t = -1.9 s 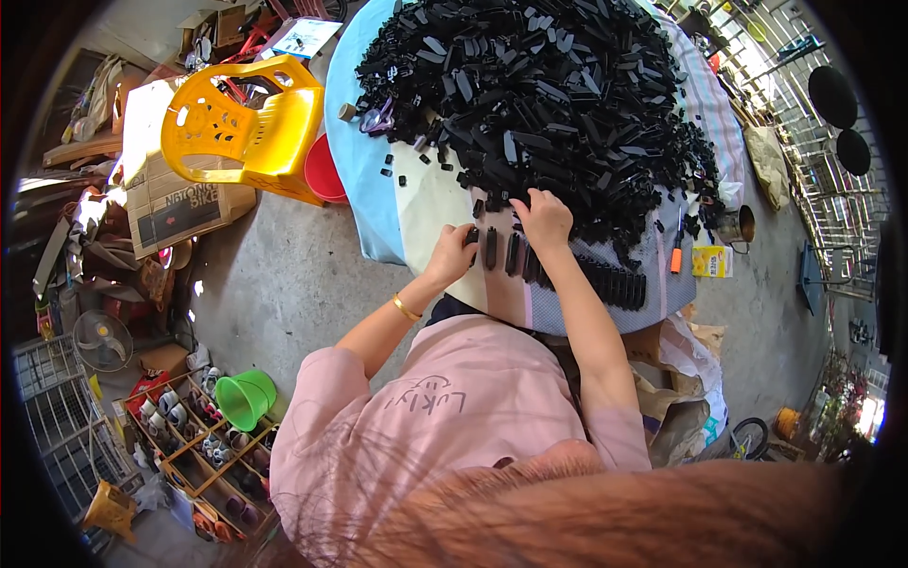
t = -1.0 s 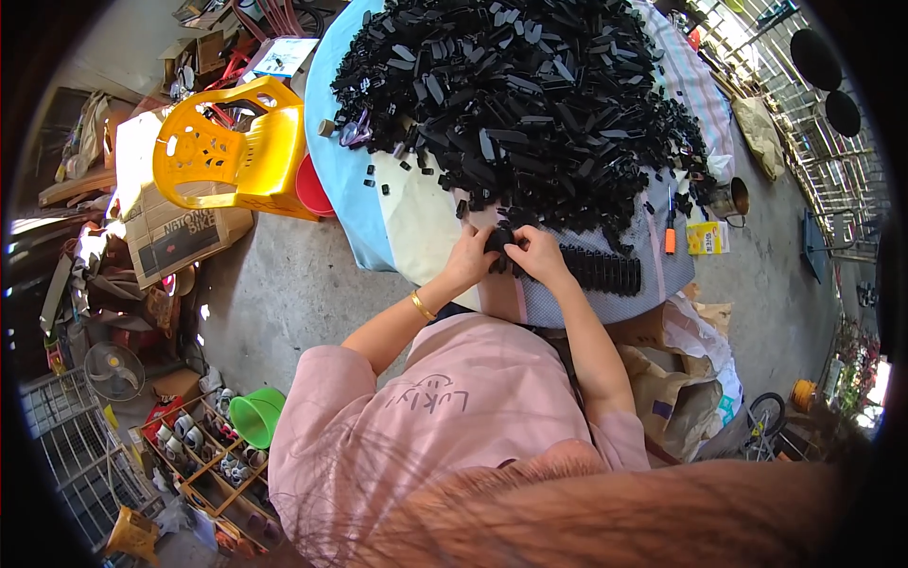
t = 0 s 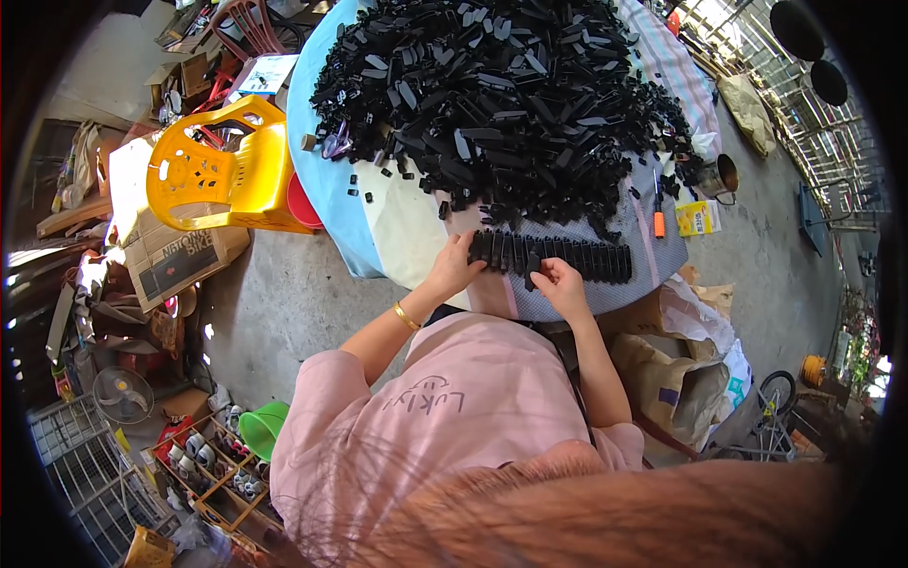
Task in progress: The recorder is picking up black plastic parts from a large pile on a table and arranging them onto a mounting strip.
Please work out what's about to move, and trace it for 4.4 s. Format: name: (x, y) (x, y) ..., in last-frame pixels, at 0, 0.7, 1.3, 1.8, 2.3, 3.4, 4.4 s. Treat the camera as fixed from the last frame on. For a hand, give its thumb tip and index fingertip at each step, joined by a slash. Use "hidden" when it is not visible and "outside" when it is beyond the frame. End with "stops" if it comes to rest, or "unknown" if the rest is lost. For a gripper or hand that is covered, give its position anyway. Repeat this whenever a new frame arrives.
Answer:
long black plastic part: (532, 273) (535, 274) (542, 279) (526, 279) (522, 256) (517, 277) (531, 259)
left hand: (476, 265)/(470, 230) (512, 288)/(521, 247) (520, 286)/(525, 250) (524, 265)/(536, 268) (510, 243)/(530, 244) (511, 263)/(522, 262) (533, 272)/(528, 247)
right hand: (531, 277)/(535, 269) (535, 278)/(543, 272) (539, 284)/(549, 278) (605, 230)/(607, 227) (529, 257)/(521, 253) (582, 212)/(586, 190) (588, 223)/(589, 210)

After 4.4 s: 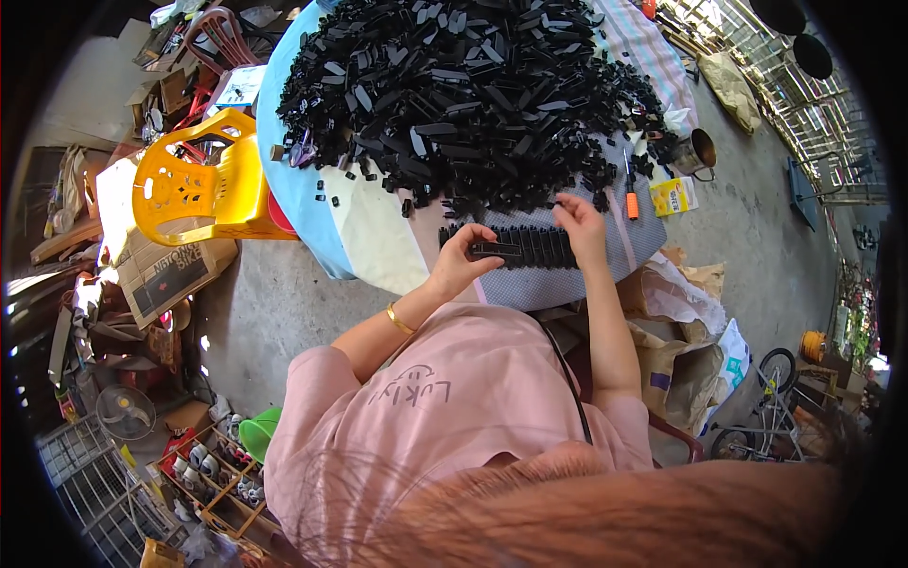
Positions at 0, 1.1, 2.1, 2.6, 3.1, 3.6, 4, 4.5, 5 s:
long black plastic part: (495, 250) (523, 266) (538, 266) (607, 250) stops
long black plastic part: hidden hidden hidden hidden (478, 168) (503, 225) (512, 239) (507, 247) (508, 246)
left hand: (497, 263)/(490, 238) (512, 242)/(529, 238) (531, 252)/(542, 243) (470, 177)/(477, 161) (478, 174)/(476, 162) (498, 218)/(501, 204) (501, 227)/(514, 215) (497, 235)/(510, 224) (498, 235)/(513, 222)
right hand: (553, 210)/(555, 196) (534, 257)/(536, 242) (535, 271)/(542, 247) (604, 251)/(614, 237) (597, 248)/(607, 236) (608, 231)/(610, 226) (595, 208)/(596, 204) (584, 205)/(589, 199) (566, 181)/(575, 182)

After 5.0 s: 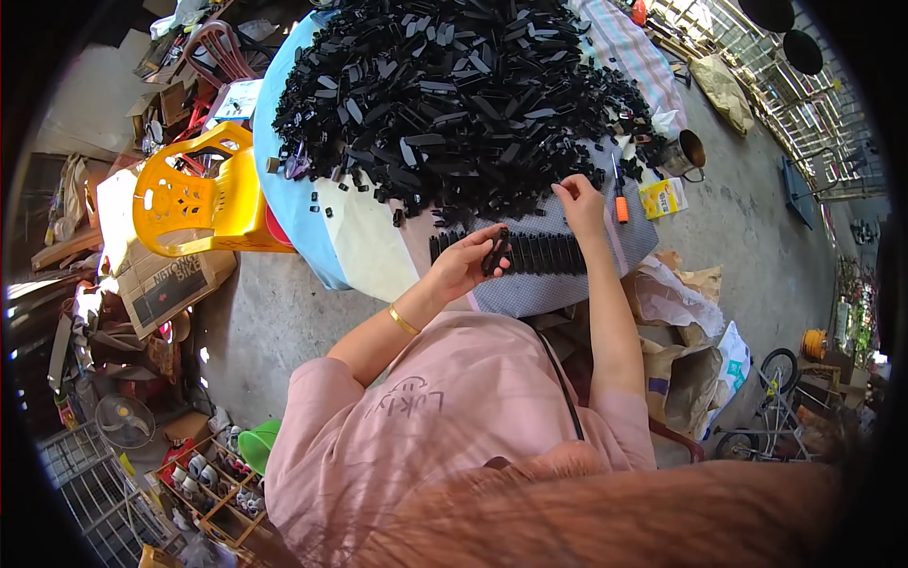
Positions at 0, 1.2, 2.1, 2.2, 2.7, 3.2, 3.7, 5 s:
long black plastic part: (495, 251) (502, 263) (611, 243) (615, 244) (606, 254) stops
long black plastic part: hidden hidden hidden hidden hidden (508, 193) (522, 236) (521, 259)
left hand: (486, 241)/(501, 228) (501, 250)/(512, 234) (549, 227)/(555, 218) (537, 216)/(543, 205) (481, 182)/(488, 169) (504, 190)/(509, 178) (530, 250)/(530, 222) (520, 253)/(526, 236)
right hand: (554, 187)/(563, 187) (517, 255)/(519, 251) (601, 249)/(612, 236) (605, 250)/(616, 237) (602, 224)/(605, 220) (578, 198)/(579, 193) (539, 232)/(542, 224) (525, 265)/(528, 243)

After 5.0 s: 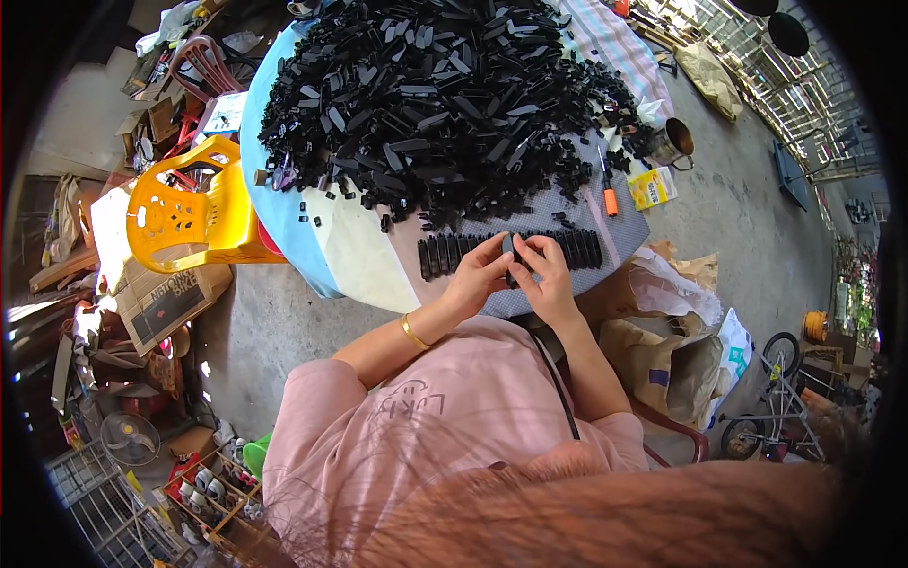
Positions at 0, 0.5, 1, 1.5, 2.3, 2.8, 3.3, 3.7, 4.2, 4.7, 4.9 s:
long black plastic part: (508, 258) (611, 240) (604, 246) stops
long black plastic part: hidden hidden (445, 177) (475, 238) (483, 262) (491, 267) (626, 241) (612, 244) stops
long black plastic part: hidden hidden hidden hidden hidden hidden hidden hidden (483, 210) (476, 239) (488, 249)
left hand: (508, 252)/(514, 235) (450, 193)/(457, 173) (456, 181)/(452, 169) (478, 228)/(482, 223) (475, 241)/(487, 221) (482, 248)/(490, 235) (500, 175)/(492, 160) (495, 164)/(490, 151) (482, 217)/(483, 202) (484, 248)/(489, 224) (490, 251)/(493, 233)
right hand: (513, 264)/(515, 242) (606, 246)/(613, 234) (544, 212)/(545, 205) (520, 214)/(520, 207) (499, 242)/(499, 235) (489, 274)/(492, 249) (620, 247)/(630, 233) (610, 236)/(614, 229) (544, 189)/(546, 182) (526, 209)/(520, 215) (512, 234)/(506, 231)

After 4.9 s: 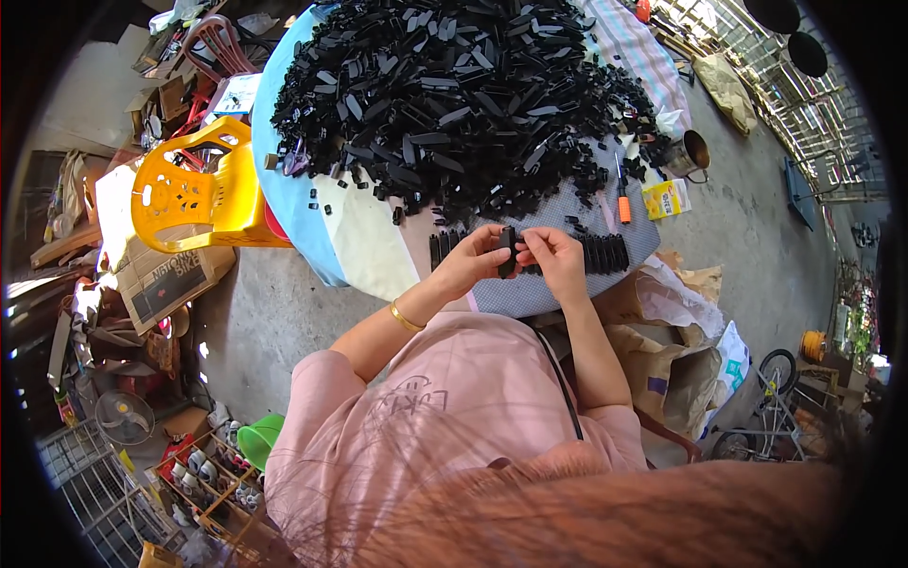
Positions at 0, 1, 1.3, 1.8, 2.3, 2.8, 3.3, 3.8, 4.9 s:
long black plastic part: (506, 251) (493, 270) (428, 243) (421, 251) stops
long black plastic part: hidden hidden hidden hidden hidden (454, 180) (480, 231) (461, 258) (413, 259)
left hand: (505, 252)/(508, 233) (492, 266)/(500, 247) (432, 251)/(429, 231) (418, 252)/(422, 229) (444, 184)/(449, 165) (461, 183)/(452, 177) (485, 239)/(486, 209) (462, 264)/(467, 238) (407, 186)/(413, 168)
right hand: (527, 236)/(522, 233) (504, 272)/(499, 251) (517, 233)/(513, 223) (522, 213)/(526, 208) (515, 228)/(514, 220) (516, 226)/(517, 216) (490, 226)/(489, 214) (472, 268)/(465, 245) (493, 230)/(495, 228)

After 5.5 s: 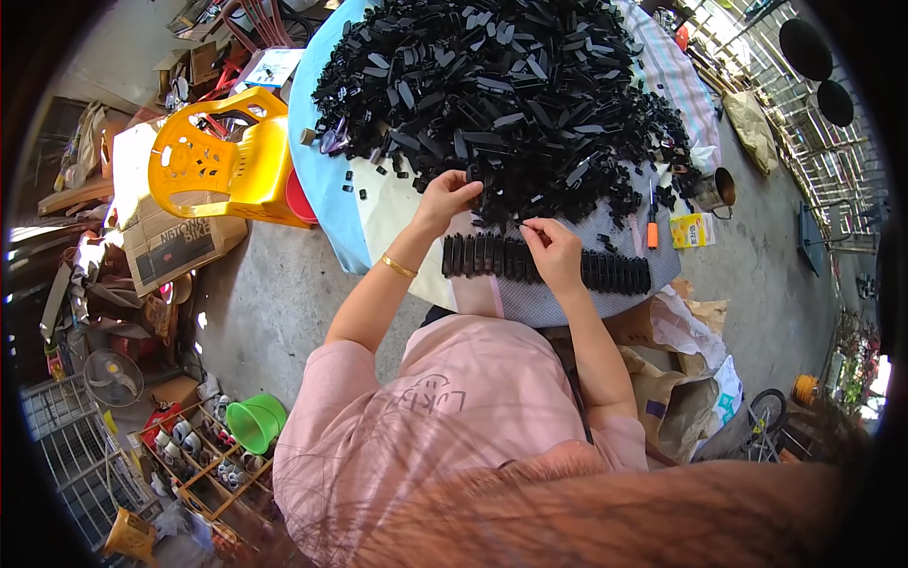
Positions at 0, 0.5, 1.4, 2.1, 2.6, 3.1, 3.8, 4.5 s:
long black plastic part: (471, 185) (478, 189) (497, 241) (435, 248) stops
long black plastic part: hidden hidden hidden hidden hidden (492, 231) (480, 259) (428, 248)
left hand: (477, 185)/(473, 183) (481, 188)/(475, 184) (494, 236)/(504, 226) (433, 251)/(431, 239) (453, 194)/(457, 173) (481, 220)/(494, 209) (478, 251)/(485, 237) (422, 247)/(422, 238)
right hand: (525, 228)/(528, 226) (527, 226)/(529, 223) (504, 249)/(503, 228) (535, 218)/(538, 207) (537, 207)/(535, 196) (520, 226)/(523, 218) (487, 265)/(488, 241) (537, 221)/(539, 218)

